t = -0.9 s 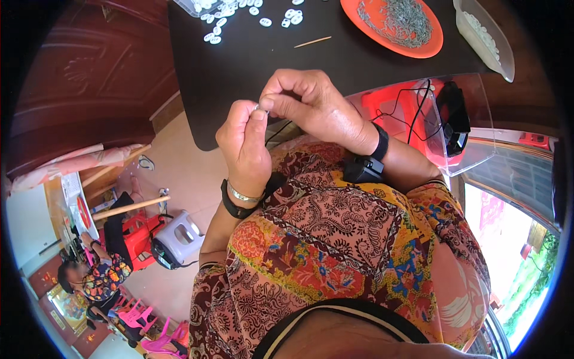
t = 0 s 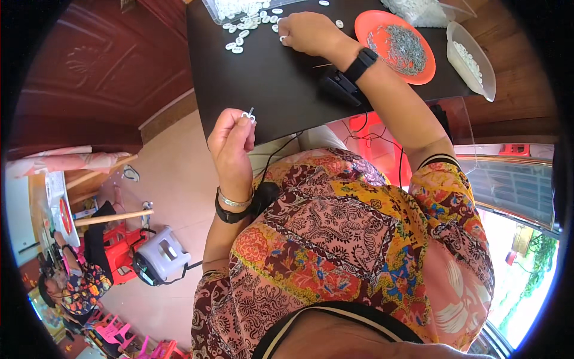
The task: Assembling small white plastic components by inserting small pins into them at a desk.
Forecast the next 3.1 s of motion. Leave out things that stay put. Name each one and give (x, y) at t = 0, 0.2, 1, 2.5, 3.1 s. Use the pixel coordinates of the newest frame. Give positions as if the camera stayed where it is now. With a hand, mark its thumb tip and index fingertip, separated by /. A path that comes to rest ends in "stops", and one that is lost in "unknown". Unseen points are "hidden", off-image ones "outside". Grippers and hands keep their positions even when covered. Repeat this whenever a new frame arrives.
white plastic piece with metal pin: (248, 117) (249, 115) (273, 110) (274, 114) (279, 115)
white oval two-hole plastic piece: (283, 39) (278, 40) (289, 93) (286, 110) (293, 113)
left hand: (245, 117)/(251, 127) (245, 116)/(250, 126) (271, 111)/(273, 122) (269, 108)/(277, 115) (267, 107)/(281, 115)
right hand: (286, 39)/(287, 34) (281, 41)/(278, 34) (291, 92)/(282, 89) (284, 124)/(276, 105) (286, 123)/(282, 105)

